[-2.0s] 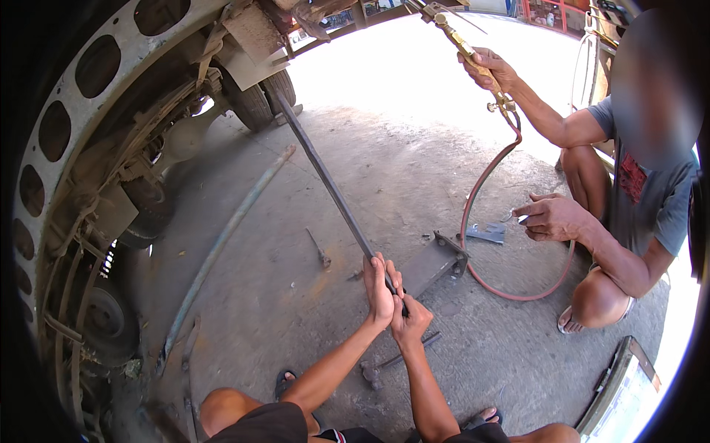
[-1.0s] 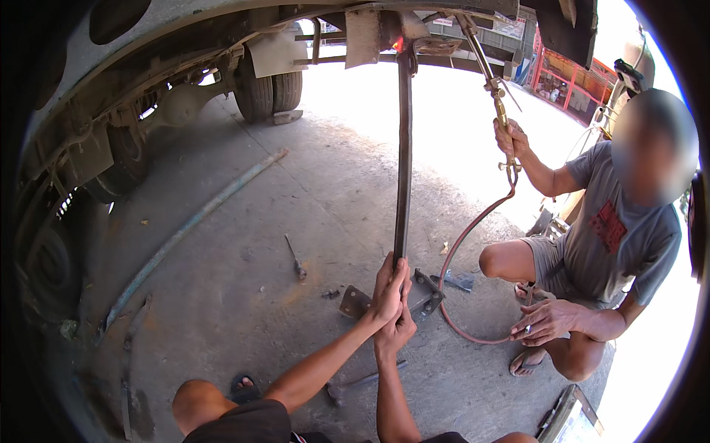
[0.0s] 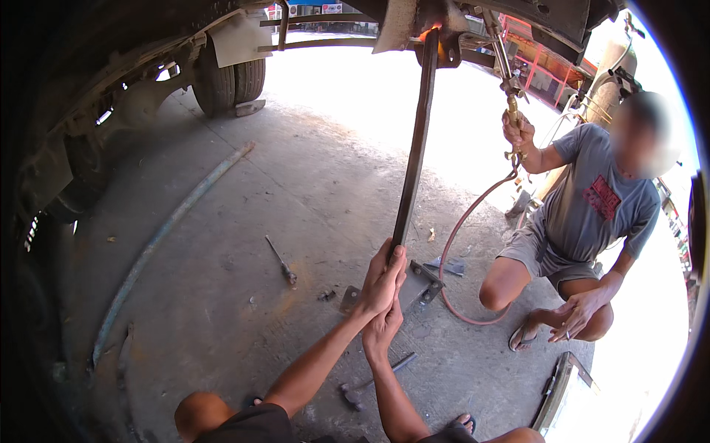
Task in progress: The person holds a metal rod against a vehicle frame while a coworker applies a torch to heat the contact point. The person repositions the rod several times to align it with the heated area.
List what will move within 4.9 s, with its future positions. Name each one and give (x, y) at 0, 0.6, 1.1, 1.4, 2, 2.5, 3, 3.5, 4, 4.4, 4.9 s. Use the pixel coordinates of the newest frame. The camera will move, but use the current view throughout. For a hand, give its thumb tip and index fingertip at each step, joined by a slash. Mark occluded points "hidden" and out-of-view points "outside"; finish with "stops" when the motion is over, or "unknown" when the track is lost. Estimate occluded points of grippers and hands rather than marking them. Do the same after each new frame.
long dark steel pry bar: (416, 164) (347, 171) (437, 167) (436, 167) (387, 167) (458, 161) (454, 166) (457, 166) (423, 171) (412, 160) (436, 154)
left hand: (398, 246)/(406, 260) (311, 232)/(319, 257) (445, 255)/(444, 268) (448, 248)/(447, 260) (351, 235)/(362, 258) (466, 227)/(475, 240) (468, 205)/(475, 226) (471, 199)/(474, 219) (421, 186)/(440, 213) (418, 186)/(431, 210) (440, 183)/(451, 209)
right hand: (386, 294)/(383, 284) (275, 302)/(257, 292) (426, 305)/(414, 304) (429, 300)/(420, 301) (338, 301)/(315, 300) (468, 280)/(462, 282) (471, 271)/(468, 276) (470, 263)/(467, 266) (433, 269)/(434, 271) (417, 268)/(420, 268) (444, 266)/(448, 267)

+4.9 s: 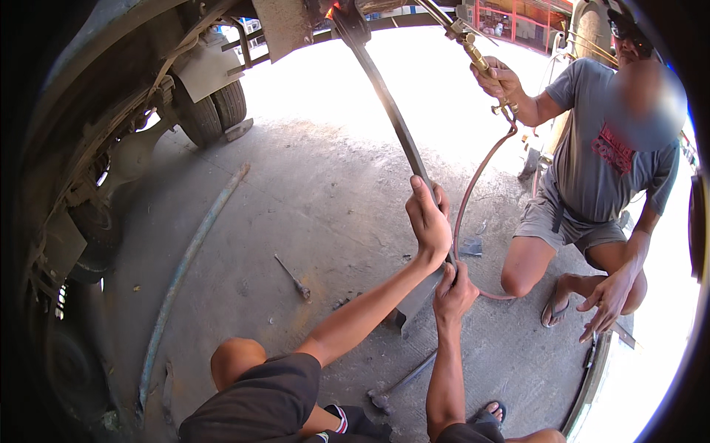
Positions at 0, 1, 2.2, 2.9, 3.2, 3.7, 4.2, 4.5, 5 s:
long dark steel pry bar: (406, 142) (415, 136) (377, 144) (356, 148) (352, 196) (369, 200) (370, 243) (381, 262) (404, 283)
left hand: (410, 179)/(434, 204) (425, 165)/(449, 195) (389, 173)/(410, 197) (368, 178)/(383, 198) (363, 227)/(378, 245) (393, 237)/(414, 252) (394, 265)/(421, 268) (382, 268)/(414, 267) (413, 269)/(426, 274)
right hand: (445, 263)/(451, 263) (470, 242)/(477, 244) (420, 255)/(424, 255) (392, 249)/(397, 249) (393, 284)/(397, 288) (421, 293)/(428, 294) (449, 300)/(460, 299) (457, 299)/(474, 293) (463, 300)/(480, 284)

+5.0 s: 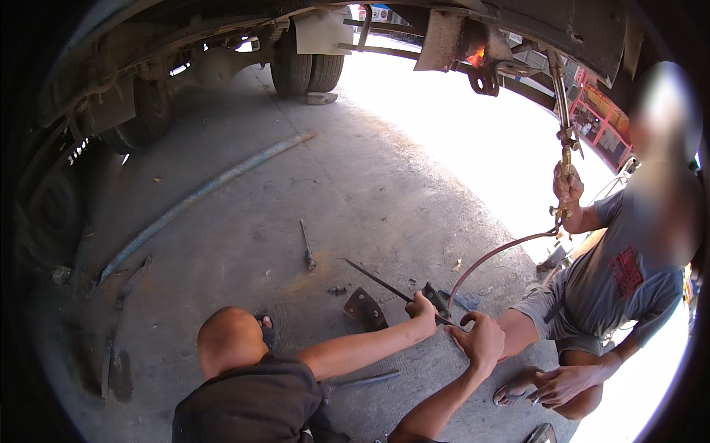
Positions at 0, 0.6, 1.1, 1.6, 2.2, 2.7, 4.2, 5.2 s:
long dark steel pry bar: (405, 297) (427, 291) (445, 317) (493, 341) (566, 381) (566, 408) (504, 434) outside
left hand: (416, 291)/(424, 301) (443, 293)/(449, 303) (446, 311)/(444, 318) (471, 327)/(481, 345) (500, 388)/(514, 395) (494, 414)/(512, 418) outside unknown
right hand: (448, 332)/(468, 327) (458, 335)/(478, 333) (469, 344)/(492, 336) (529, 342)/(531, 335) (653, 373)/(638, 352) unknown

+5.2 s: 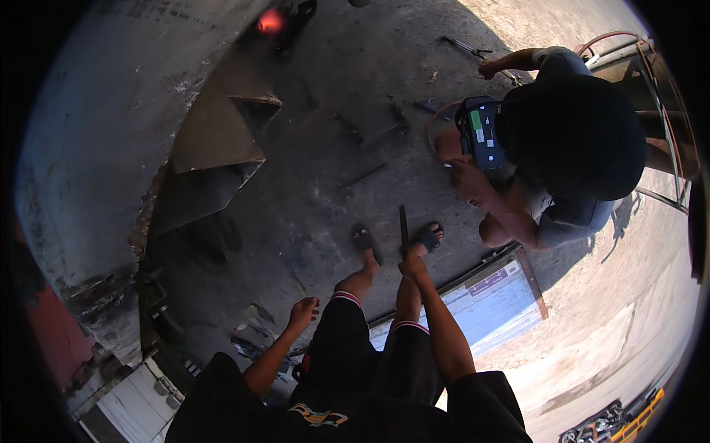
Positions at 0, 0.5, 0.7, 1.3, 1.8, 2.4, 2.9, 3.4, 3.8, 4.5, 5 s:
long dark steel pry bar: (405, 237) (403, 235) (405, 242) (402, 241) (401, 239) (398, 237) (398, 246) stops
left hand: (314, 297)/(317, 300) (300, 297)/(304, 299) (291, 295)/(296, 297) unknown
right hand: (402, 261)/(404, 247) (401, 259)/(409, 250) (403, 258)/(408, 255) (393, 254)/(394, 252) (385, 247)/(393, 249) (382, 249)/(382, 248) (384, 252)/(387, 251) (389, 250)/(394, 253) (390, 256)/(389, 256) (379, 261)/(379, 258) (382, 254)/(383, 253)

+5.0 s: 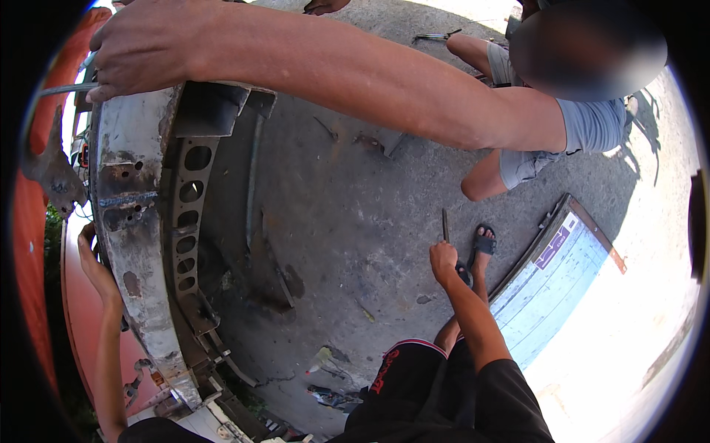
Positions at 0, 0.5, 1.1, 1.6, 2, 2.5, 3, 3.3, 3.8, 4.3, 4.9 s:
right hand: (434, 249)/(436, 248) (439, 252)/(440, 252) (438, 252)/(439, 252) (438, 251)/(439, 250) (437, 251)/(438, 250) (441, 249)/(442, 249) (440, 248)/(439, 250) (439, 247)/(438, 248) (439, 239)/(439, 241) (435, 240)/(434, 241) (433, 233)/(432, 234)

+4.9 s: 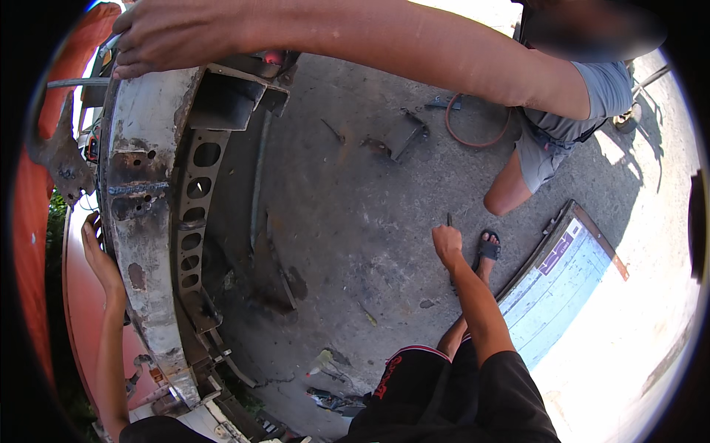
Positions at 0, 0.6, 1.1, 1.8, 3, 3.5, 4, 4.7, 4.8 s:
right hand: (438, 236)/(437, 237) (444, 234)/(444, 236) (442, 229)/(441, 230) stops

